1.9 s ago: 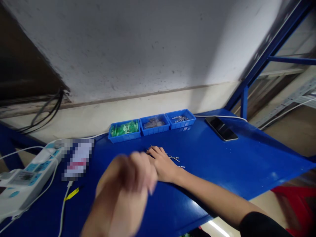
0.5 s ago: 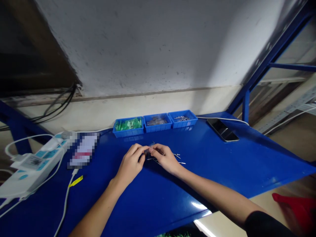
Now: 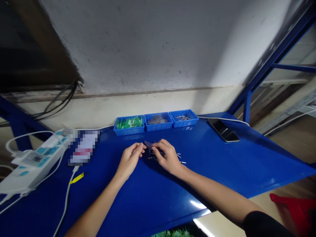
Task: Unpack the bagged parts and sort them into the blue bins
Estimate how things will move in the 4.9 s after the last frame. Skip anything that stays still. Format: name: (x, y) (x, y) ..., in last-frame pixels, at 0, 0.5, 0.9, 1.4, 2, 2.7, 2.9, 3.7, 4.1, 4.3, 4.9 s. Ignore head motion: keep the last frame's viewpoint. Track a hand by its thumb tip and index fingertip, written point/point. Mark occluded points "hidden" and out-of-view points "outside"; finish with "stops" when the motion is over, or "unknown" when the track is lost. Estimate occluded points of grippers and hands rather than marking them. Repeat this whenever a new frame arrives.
small clear plastic bag: (149, 145) (152, 148) (154, 143) (152, 151) (150, 147) (148, 148) (148, 151) (168, 112) hidden hidden hidden
thin metal pin: hidden hidden hidden hidden hidden hidden hidden hidden (151, 156) (150, 153) (151, 149)
left hand: (143, 145)/(146, 149) (146, 151)/(149, 149) (136, 145)/(137, 146) (134, 141)/(137, 146) (147, 147)/(147, 147) (142, 144)/(148, 149) (145, 146)/(146, 148) (151, 160)/(151, 155) (147, 156)/(147, 159) (147, 152)/(147, 154) (147, 151)/(148, 151)
right hand: (154, 149)/(151, 149) (154, 147)/(152, 153) (158, 142)/(154, 143) (159, 151)/(150, 148) (157, 155)/(149, 146) (157, 150)/(151, 147) (157, 152)/(148, 149) (171, 118)/(169, 113) (156, 146)/(155, 143) (152, 151)/(153, 155) (154, 149)/(156, 156)

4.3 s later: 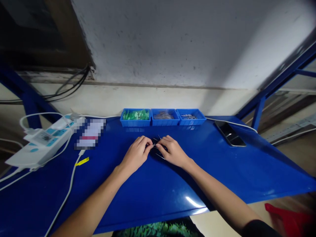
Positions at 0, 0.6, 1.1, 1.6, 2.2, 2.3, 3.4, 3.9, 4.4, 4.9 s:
thin metal pin: (155, 145) (156, 142) (192, 117) hidden hidden hidden hidden hidden hidden hidden
right hand: (157, 144)/(157, 149) (159, 143)/(160, 149) (187, 123)/(191, 115) (160, 143)/(160, 148) (161, 143)/(160, 144) (160, 142)/(161, 145) (160, 143)/(160, 146) (160, 141)/(162, 148) (160, 143)/(160, 145) (161, 142)/(161, 145)

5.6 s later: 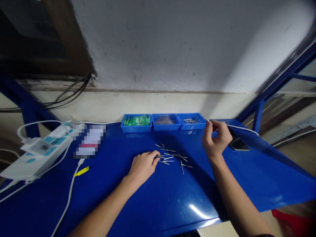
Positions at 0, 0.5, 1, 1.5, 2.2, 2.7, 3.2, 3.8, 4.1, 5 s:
left hand: (157, 157)/(159, 156) (155, 159)/(156, 155) (153, 155)/(153, 156) (154, 150)/(153, 157) (154, 150)/(154, 156) (154, 149)/(155, 153) (155, 152)/(155, 149) (156, 156)/(157, 160) (156, 154)/(156, 154) (155, 150)/(156, 152)
right hand: (204, 124)/(203, 124) (163, 150)/(161, 147) (160, 154)/(160, 154) (163, 151)/(163, 155) (162, 153)/(163, 156) (162, 152)/(163, 154) (167, 146)/(168, 152) (173, 139)/(172, 142) (161, 154)/(164, 160) (163, 152)/(165, 158)

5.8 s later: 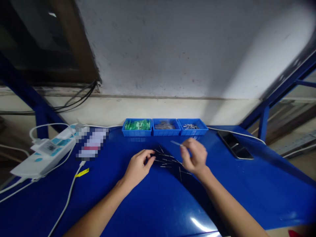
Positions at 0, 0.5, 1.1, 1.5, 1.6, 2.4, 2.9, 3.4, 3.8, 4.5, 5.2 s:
pile of thin metal pins: (169, 162) (169, 162) (169, 162) (169, 162) (169, 162) (169, 162) (169, 162) (169, 162) (169, 162) (168, 170) (159, 169)
thin metal pin: hidden (157, 156) (157, 155) (157, 155) (158, 154) (172, 137) hidden hidden hidden hidden hidden
thin metal pin: hidden hidden hidden hidden hidden hidden (157, 151) (158, 154) (157, 149) (158, 151) (151, 146)
left hand: (154, 157)/(155, 154) (150, 156)/(153, 158) (155, 155)/(154, 162) (154, 155)/(153, 158) (154, 156)/(154, 157) (154, 153)/(156, 150) (150, 150)/(151, 152) (152, 154)/(154, 156) (151, 150)/(152, 146) (152, 152)/(153, 148) (146, 148)/(148, 146)
right hand: (183, 145)/(181, 149) (168, 147)/(167, 148) (162, 157)/(162, 159) (161, 156)/(162, 159) (161, 155)/(163, 161) (178, 137)/(179, 141) (165, 152)/(159, 144) (165, 154)/(162, 157) (169, 148)/(162, 155) (166, 156)/(164, 149) (155, 181)/(153, 158)

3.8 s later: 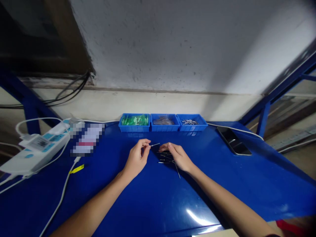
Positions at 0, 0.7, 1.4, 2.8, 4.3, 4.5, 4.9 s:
pile of thin metal pins: (166, 158) (165, 165) (157, 165) (162, 164) stops
thin metal pin: (155, 145) (156, 147) (149, 142) (158, 150) (158, 148) (159, 148) (198, 120)
left hand: (149, 146)/(149, 142) (150, 148)/(151, 144) (143, 144)/(145, 142) (154, 153)/(156, 148) (154, 148)/(155, 149) (155, 149)/(156, 149) (155, 158)/(157, 158)
right hand: (167, 144)/(160, 151) (164, 152)/(162, 145) (153, 178)/(151, 154) (164, 152)/(165, 154) (163, 149)/(165, 154) (164, 148)/(165, 151) (202, 120)/(202, 120)

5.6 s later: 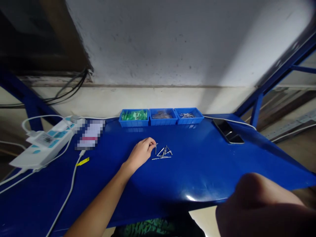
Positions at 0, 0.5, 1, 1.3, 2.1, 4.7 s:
thin metal pin: (157, 145) (157, 138) (159, 138) (158, 138) hidden hidden
thin metal pin: hidden hidden hidden hidden (150, 143) (158, 136)
left hand: (154, 144)/(156, 145) (154, 141)/(155, 137) (154, 140)/(156, 142) (154, 139)/(154, 139) (146, 144)/(147, 146) unknown

